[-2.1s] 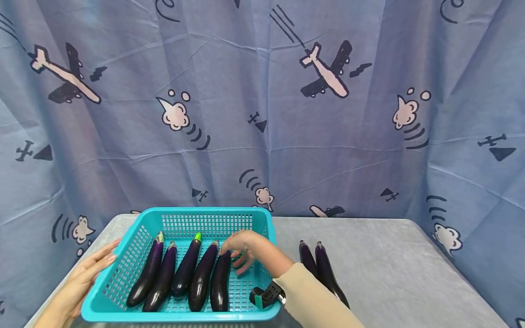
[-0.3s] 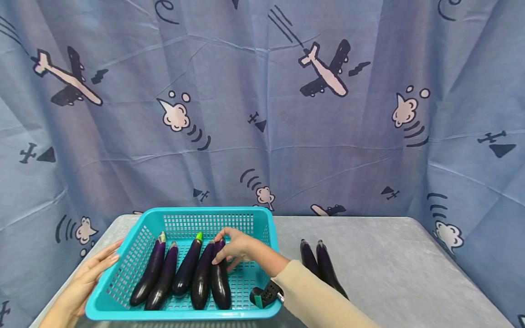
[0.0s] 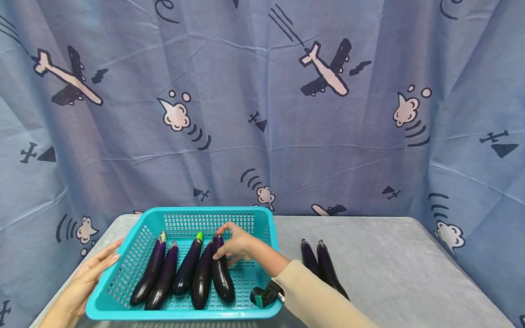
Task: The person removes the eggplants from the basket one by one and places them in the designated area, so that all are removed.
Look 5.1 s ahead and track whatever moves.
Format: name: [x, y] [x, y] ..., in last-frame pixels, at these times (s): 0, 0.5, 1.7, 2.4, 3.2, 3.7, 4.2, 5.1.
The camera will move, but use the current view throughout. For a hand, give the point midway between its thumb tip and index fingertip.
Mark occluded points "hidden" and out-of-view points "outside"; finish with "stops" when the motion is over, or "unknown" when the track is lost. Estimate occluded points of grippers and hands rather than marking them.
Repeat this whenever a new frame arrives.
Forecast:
dark purple eggplant: [221, 272] [220, 268] [217, 260] [215, 254] [227, 253] [246, 255] [268, 256] [311, 265]
right hand: [225, 246] [225, 243] [218, 235] [217, 227] [228, 221] [247, 220] [268, 218] [313, 224]

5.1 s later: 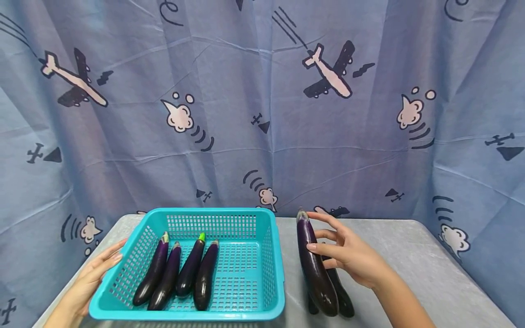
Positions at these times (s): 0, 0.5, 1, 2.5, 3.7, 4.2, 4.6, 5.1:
dark purple eggplant: [313, 267] hidden hidden [349, 264] [351, 279] stops
right hand: [316, 226] [332, 230] [341, 230] [357, 236] [354, 254] stops

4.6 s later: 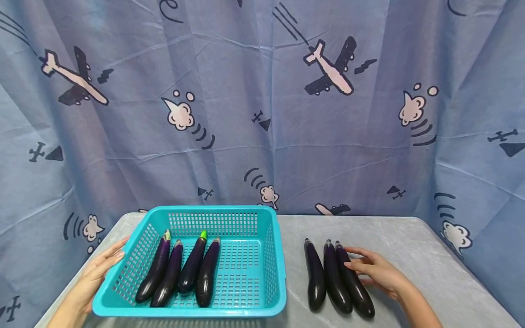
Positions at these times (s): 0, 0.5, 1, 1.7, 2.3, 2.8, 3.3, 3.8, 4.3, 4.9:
right hand: [353, 254] [356, 253] [360, 249] [354, 239] [342, 229] [326, 221] [310, 215] [287, 211] [262, 213] [237, 220]

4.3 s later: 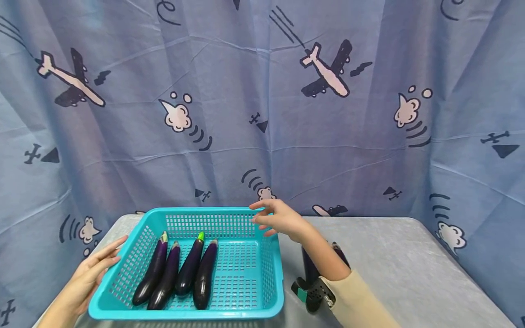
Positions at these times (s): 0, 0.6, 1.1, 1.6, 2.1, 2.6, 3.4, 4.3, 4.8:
right hand: [260, 214] [234, 221] [226, 233] [220, 238] [217, 245] [212, 254] [213, 257] [211, 261] [208, 256]

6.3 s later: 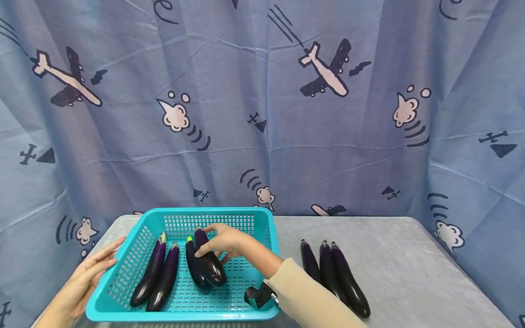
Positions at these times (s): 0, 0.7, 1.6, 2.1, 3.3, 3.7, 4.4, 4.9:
dark purple eggplant: [208, 259] [213, 258] [234, 259] [252, 262] [309, 274] [326, 276] [343, 276] [356, 272]
right hand: [208, 242] [213, 239] [231, 238] [249, 239] [308, 245] [325, 249] [344, 249] [358, 243]

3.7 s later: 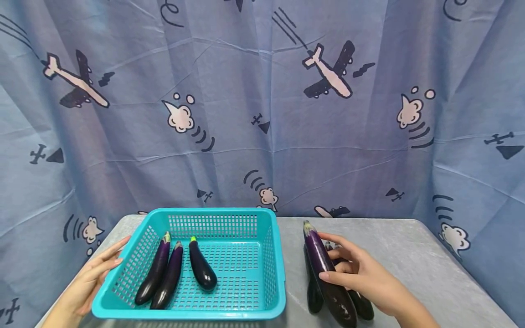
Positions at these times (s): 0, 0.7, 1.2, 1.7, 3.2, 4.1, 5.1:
dark purple eggplant: [329, 277] [347, 278] [359, 273] [372, 266] [371, 279] stops
right hand: [328, 250] [347, 251] [361, 244] [374, 240] [371, 256] [367, 260] [369, 260]

